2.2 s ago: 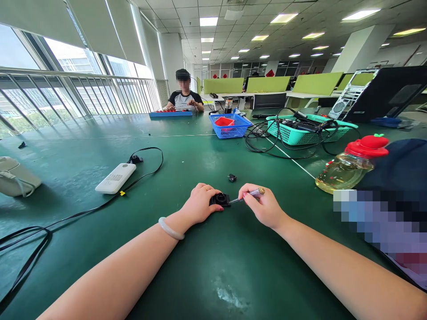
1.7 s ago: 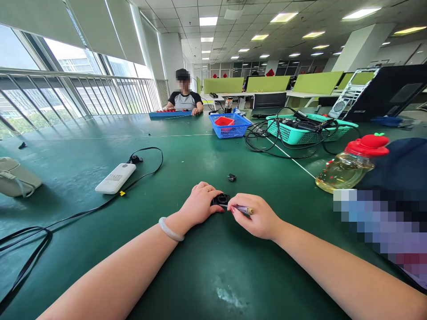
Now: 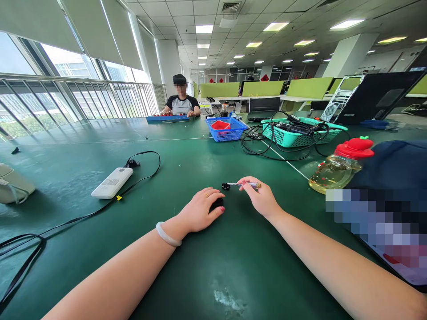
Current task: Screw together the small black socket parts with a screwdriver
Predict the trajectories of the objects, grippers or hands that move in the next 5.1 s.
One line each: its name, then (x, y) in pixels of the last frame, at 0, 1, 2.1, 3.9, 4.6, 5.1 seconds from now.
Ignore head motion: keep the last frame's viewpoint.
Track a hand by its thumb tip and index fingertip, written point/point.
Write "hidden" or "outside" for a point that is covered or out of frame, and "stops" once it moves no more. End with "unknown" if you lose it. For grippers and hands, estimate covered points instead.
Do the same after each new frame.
black socket body: (217, 204) (221, 210) (97, 225) (97, 225) (97, 221) (98, 220)
small black socket insert: (225, 187) hidden hidden (72, 223) hidden hidden
left hand: (222, 208)/(225, 198) (228, 214)/(228, 209) (87, 210)/(93, 208) (77, 222)/(79, 214) (101, 223)/(106, 206) (100, 222)/(109, 205)
right hand: (242, 182)/(238, 186) (252, 179)/(248, 187) (249, 178)/(246, 186) (251, 181)/(248, 188) stops

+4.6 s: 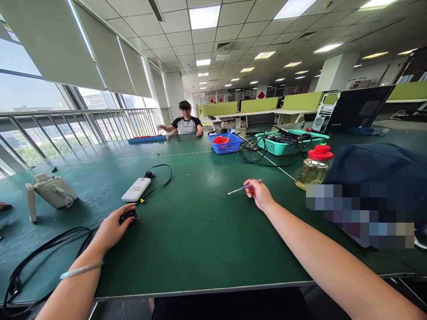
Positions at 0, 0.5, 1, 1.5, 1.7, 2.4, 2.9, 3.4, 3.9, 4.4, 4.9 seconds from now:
black socket body: (129, 217) (130, 216) (130, 215) (130, 215) (130, 216) (127, 214) (128, 216) (130, 217) (129, 218) (166, 209) (217, 199)
left hand: (134, 216)/(135, 205) (133, 215)/(137, 204) (133, 214)/(136, 202) (135, 215)/(133, 199) (135, 214)/(131, 199) (132, 213)/(130, 200) (133, 215)/(128, 201) (136, 213)/(130, 206) (137, 213)/(129, 210) (170, 210)/(170, 203) (221, 202)/(221, 196)

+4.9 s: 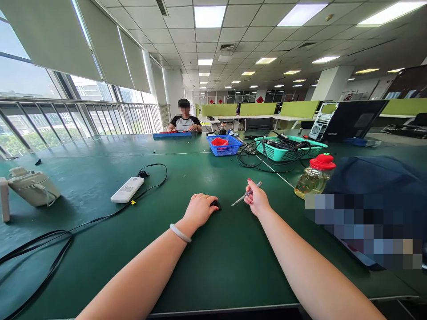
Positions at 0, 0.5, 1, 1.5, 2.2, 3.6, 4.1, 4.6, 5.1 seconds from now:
clear-handled screwdriver: (247, 194) (233, 199) (233, 200) (233, 200) (235, 197) (224, 220) (231, 204) stops
right hand: (246, 177)/(249, 190) (232, 181)/(235, 195) (228, 183)/(234, 197) (228, 184)/(233, 197) (233, 188)/(235, 197) (216, 215)/(220, 222) (225, 197)/(227, 210) (223, 195)/(227, 204) (223, 197)/(226, 206)

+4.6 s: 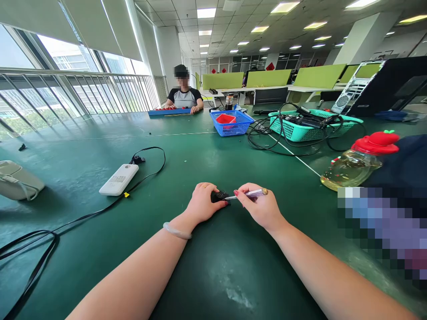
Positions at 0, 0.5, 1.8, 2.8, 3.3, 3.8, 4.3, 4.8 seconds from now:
clear-handled screwdriver: (246, 195) (246, 198) (248, 188) (248, 186) (250, 187) (249, 187) (242, 188) (246, 182)
right hand: (234, 190)/(239, 200) (235, 192)/(237, 203) (240, 181)/(251, 186) (243, 184)/(248, 186) (244, 183)/(249, 186) (243, 183)/(249, 187) (237, 182)/(243, 191) (245, 179)/(254, 173)

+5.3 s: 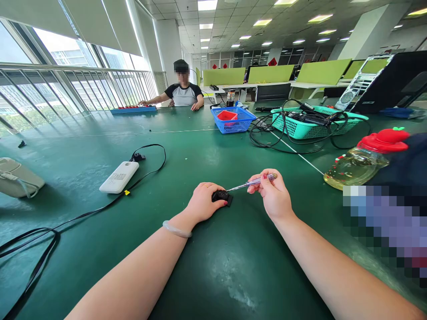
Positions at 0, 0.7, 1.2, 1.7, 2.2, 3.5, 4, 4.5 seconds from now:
left hand: (225, 201)/(225, 193) (225, 201)/(225, 192) (225, 202)/(225, 193) (230, 209)/(223, 198) stops
right hand: (260, 171)/(262, 176) (259, 171)/(260, 176) (257, 173)/(258, 175) (259, 177)/(255, 163) (260, 171)/(256, 160) stops

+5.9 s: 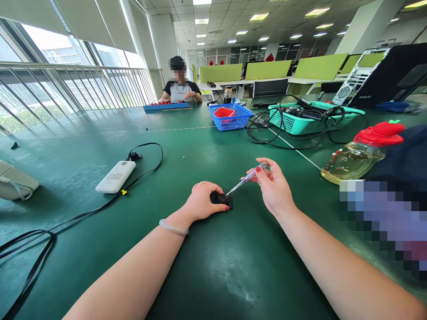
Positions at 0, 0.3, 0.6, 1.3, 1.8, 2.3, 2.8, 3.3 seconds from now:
clear-handled screwdriver: (247, 179) (247, 179) (247, 179) (247, 180) (244, 182) (252, 189) (250, 179) (244, 181)
left hand: (228, 209)/(223, 197) (228, 209)/(223, 197) (228, 209)/(223, 197) (228, 209)/(223, 197) (228, 210)/(223, 197) (227, 205)/(225, 195) (222, 205)/(227, 189) (223, 205)/(228, 190)
right hand: (255, 167)/(256, 162) (255, 167)/(255, 160) (258, 168)/(256, 158) (254, 166)/(256, 160) (252, 168)/(252, 168) (256, 168)/(254, 164) (254, 172)/(254, 163) (246, 176)/(243, 168)

